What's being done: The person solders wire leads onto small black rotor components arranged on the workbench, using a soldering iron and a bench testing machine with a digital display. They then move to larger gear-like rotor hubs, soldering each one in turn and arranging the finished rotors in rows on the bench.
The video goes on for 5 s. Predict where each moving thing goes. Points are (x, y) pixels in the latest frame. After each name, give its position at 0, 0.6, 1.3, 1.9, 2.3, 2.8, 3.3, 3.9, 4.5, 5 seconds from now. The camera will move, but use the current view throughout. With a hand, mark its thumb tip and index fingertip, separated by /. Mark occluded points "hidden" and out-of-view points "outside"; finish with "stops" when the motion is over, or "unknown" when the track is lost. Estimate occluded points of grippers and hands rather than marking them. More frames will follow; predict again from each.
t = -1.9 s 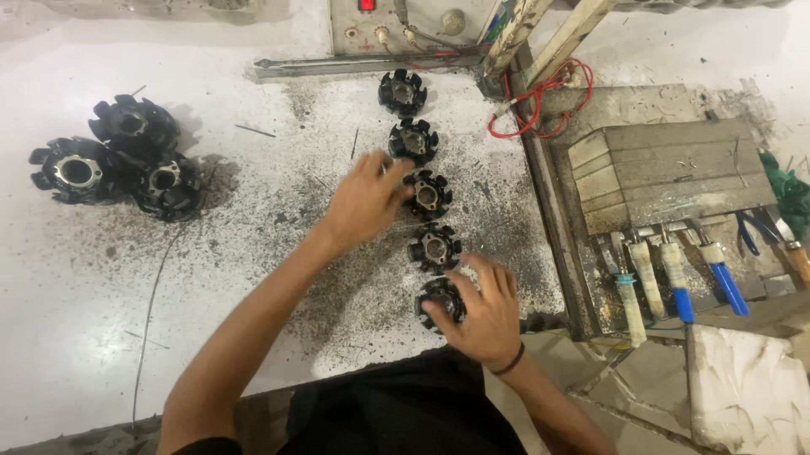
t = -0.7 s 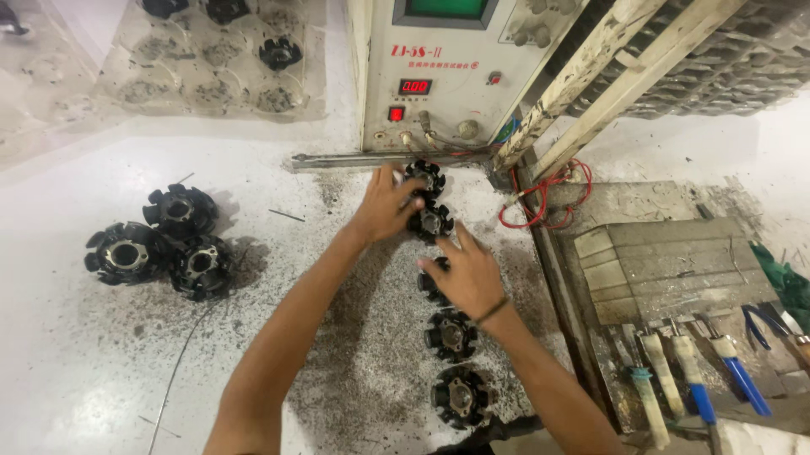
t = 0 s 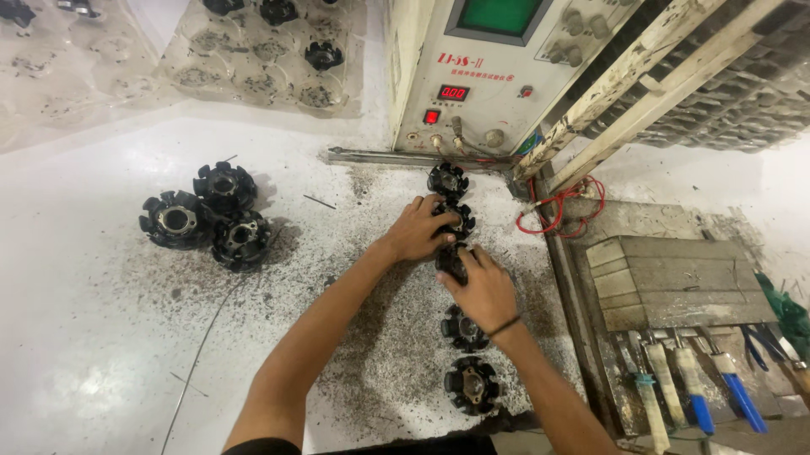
black rotor hub: (464, 327) (459, 309) (464, 313) stops
black rotor hub: (240, 238) (240, 238) (240, 238) (243, 234) (314, 259) (382, 218) (387, 215) (406, 185) stops
black rotor hub: hidden hidden hidden hidden (314, 273) (345, 275) (398, 272) (407, 229) (405, 222) (404, 222)
black rotor hub: (223, 186) (223, 186) (223, 186) (223, 186) (223, 186) (223, 186) (223, 186) (223, 186) (231, 186) (369, 261)
left hand: (458, 242)/(459, 221) (456, 286)/(457, 264) (453, 342)/(458, 315) (275, 235)/(253, 199) (312, 287)/(299, 230) (349, 304)/(348, 279) (387, 243)/(387, 217) (415, 205)/(411, 186) (255, 202)/(224, 185) (375, 277)/(357, 269)
right hand: (440, 280)/(461, 255) (439, 321)/(458, 288) (448, 408)/(467, 379) (451, 363)/(470, 338) (327, 291)/(324, 257) (381, 247)/(387, 225) (397, 310)/(403, 283) (392, 257)/(411, 246) (405, 254)/(414, 231) (404, 248)/(408, 230)

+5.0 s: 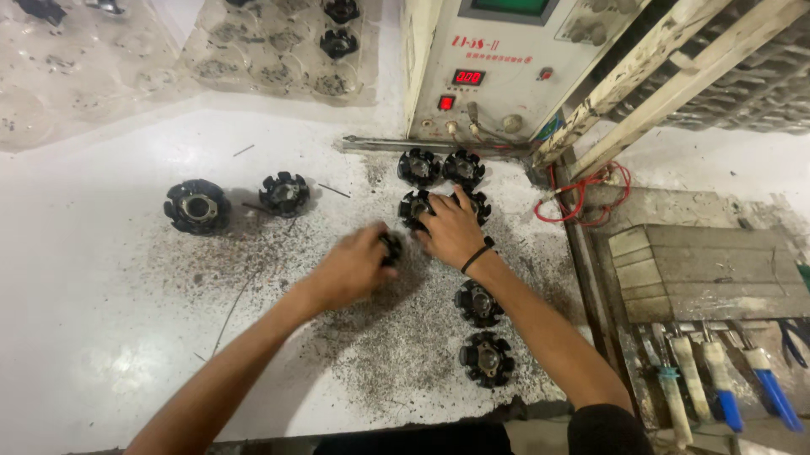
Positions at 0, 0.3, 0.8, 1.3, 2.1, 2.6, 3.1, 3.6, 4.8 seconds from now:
black rotor hub: (383, 249) (421, 276) (424, 258) stops
black rotor hub: (283, 193) (283, 193) (284, 194) (423, 313) (425, 306) stops
black rotor hub: (196, 207) (196, 207) (196, 207) (196, 207) (292, 261) (431, 376) (429, 369) stops
black rotor hub: hidden hidden hidden hidden (202, 206) (202, 206) (233, 205) (364, 199) (369, 180)
black rotor hub: hidden hidden hidden hidden hidden hidden hidden (261, 206) (375, 229)
left hand: (390, 264)/(372, 257) (414, 244)/(417, 225) (322, 202)/(294, 191) (419, 298)/(420, 279) (316, 287)/(307, 274) (412, 340)/(420, 313) (271, 228)/(257, 209) (283, 222)/(266, 206) outside
right hand: (419, 236)/(424, 218) (419, 302)/(429, 276) (417, 288)/(430, 260) (424, 334)/(426, 306) (421, 336)/(430, 308) (424, 414)/(432, 381) (397, 309)/(398, 276) (364, 232)/(377, 211) (363, 255)/(388, 240)

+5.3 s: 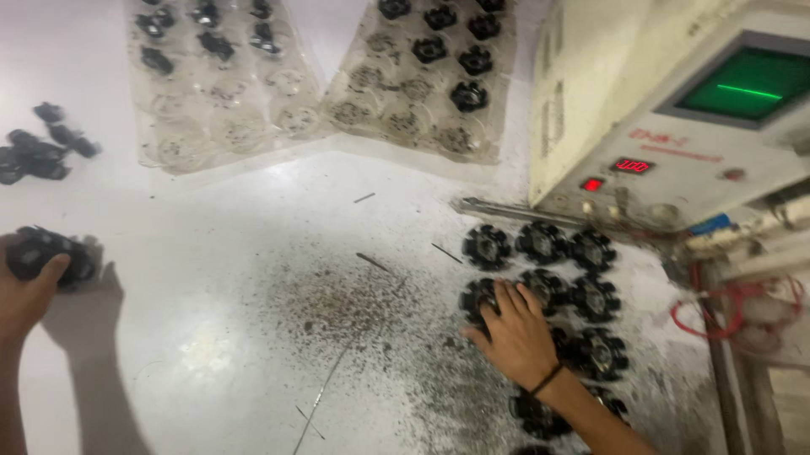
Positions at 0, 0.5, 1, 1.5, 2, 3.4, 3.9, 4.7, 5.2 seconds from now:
black rotor hub: (485, 302) (481, 292) (485, 293) (485, 293) (486, 287) stops
black rotor hub: (38, 254) (376, 280) (482, 351) (488, 349) (491, 343) stops
black rotor hub: (58, 260) (382, 279) (394, 256) (470, 416) (474, 416) (472, 397) (476, 401) stops
black rotor hub: (77, 265) (398, 287) (394, 279) (390, 272) (390, 272) (410, 359) outside outside outside
thin silver solder wire: (327, 383) (327, 383) (327, 383) (327, 383) (327, 383) (327, 383) (327, 383) (305, 414) (292, 433)
left hand: (85, 250)/(59, 234) (395, 323)/(392, 297) (414, 286)/(399, 263) (472, 446)/(476, 417) (487, 261)/(495, 243) (416, 384)/(410, 361) (458, 428)/(467, 401) (339, 336)/(341, 334) (338, 325)/(334, 325)
right hand: (468, 330)/(489, 309) (473, 320)/(491, 302) (472, 386)/(487, 358) (489, 396)/(490, 365) (483, 312)/(488, 296) (472, 434)/(478, 401) outside outside outside

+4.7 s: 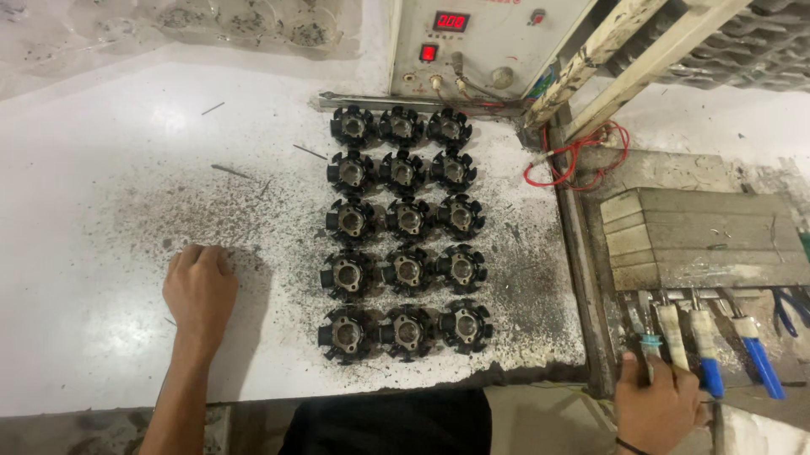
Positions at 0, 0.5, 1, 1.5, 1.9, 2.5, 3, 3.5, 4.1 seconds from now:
soldering iron with teal collar and taped handle: (651, 344) (653, 352) (570, 360) (463, 309) (510, 316) (563, 326) (557, 325) (559, 323) (565, 321)
thin silver solder wire: (179, 334) (172, 348) (322, 341) (495, 333) (522, 355) (424, 349) hidden hidden hidden
left hand: (217, 257)/(220, 255) (211, 246)/(209, 247) (366, 349)/(382, 338) (467, 330)/(474, 328) (485, 356)/(497, 355) (360, 331)/(367, 326) (242, 329)/(237, 291) (273, 256)/(301, 234) (440, 310)/(454, 293)
right hand: (636, 362)/(655, 368) (646, 365)/(658, 371) (571, 372)/(588, 363) (470, 351)/(481, 334) (522, 360)/(515, 303) (597, 371)/(569, 330) (592, 363)/(564, 323) (594, 363)/(566, 325) (600, 368)/(573, 334)

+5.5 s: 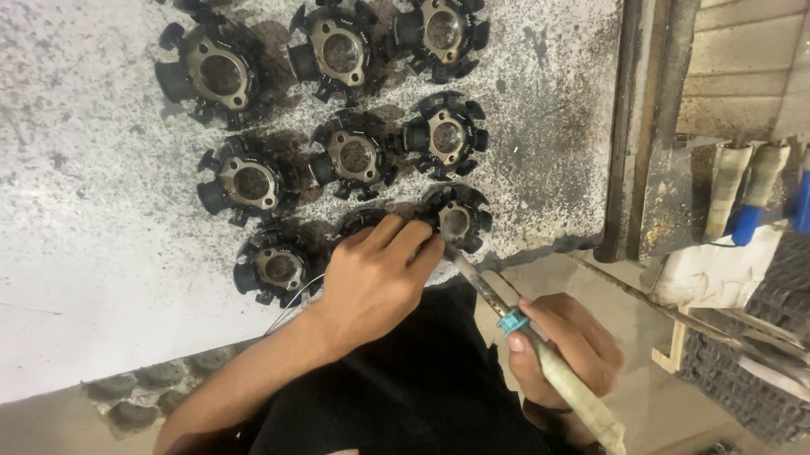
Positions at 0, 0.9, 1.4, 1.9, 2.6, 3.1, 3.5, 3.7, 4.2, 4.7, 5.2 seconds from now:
soldering iron with teal collar and taped handle: (514, 324) (527, 246) (514, 235) (515, 233) (548, 228) (539, 146) (534, 125) (530, 98) (565, 59) outside outside
thin silver solder wire: (294, 301) (278, 318) (281, 320) (280, 317) (277, 323) (270, 247) (287, 248) (294, 249) (293, 223) (293, 198) (305, 198)
left hand: (410, 267)/(425, 246) (389, 177)/(404, 162) (413, 180)/(419, 167) (414, 166)/(421, 146) (387, 184)/(407, 160) (379, 62)/(398, 44) (396, 79)/(406, 66) (401, 86)/(413, 65) (367, 1)/outside outside outside
right hand: (516, 327)/(529, 301) (537, 253)/(545, 223) (514, 236)/(534, 214) (518, 233)/(537, 211) (561, 233)/(569, 203) (550, 164)/(559, 124) (540, 133)/(553, 98) (533, 113)/(547, 68) (592, 56)/(588, 19) (554, 1)/outside outside

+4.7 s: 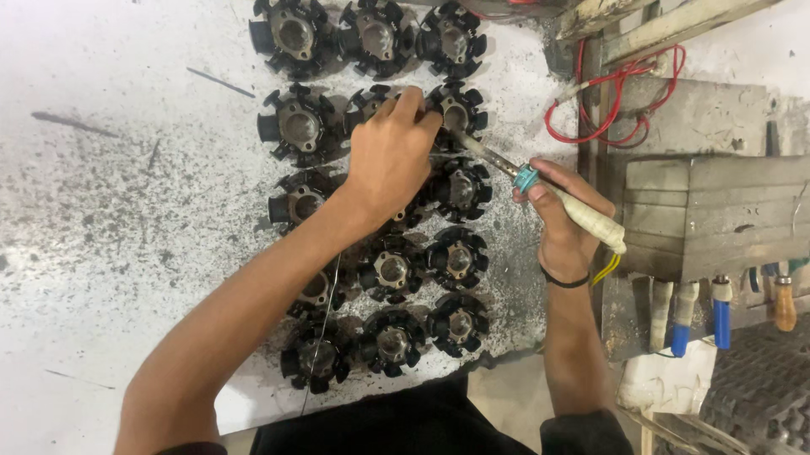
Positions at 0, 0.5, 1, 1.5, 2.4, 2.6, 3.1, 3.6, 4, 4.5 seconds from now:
soldering iron with teal collar and taped handle: (526, 178) (520, 159) (547, 165) (538, 132) (522, 95) (522, 99) (518, 78) (542, 92) (476, 92) (463, 98)
thin silver solder wire: (330, 297) (336, 296) hidden hidden (306, 236) (309, 237) (314, 243) (259, 254) stops
left hand: (411, 143)/(421, 133) (424, 144)/(433, 126) (326, 135)/(352, 128) unknown
right hand: (537, 188)/(539, 163) (524, 166)/(526, 140) (555, 168)/(554, 140) (546, 147)/(550, 118) (529, 107)/(533, 79) (528, 109)/(533, 79) (525, 85)/(527, 58) (553, 92)/(556, 63) (484, 101)/(487, 69) (468, 106)/(470, 74)

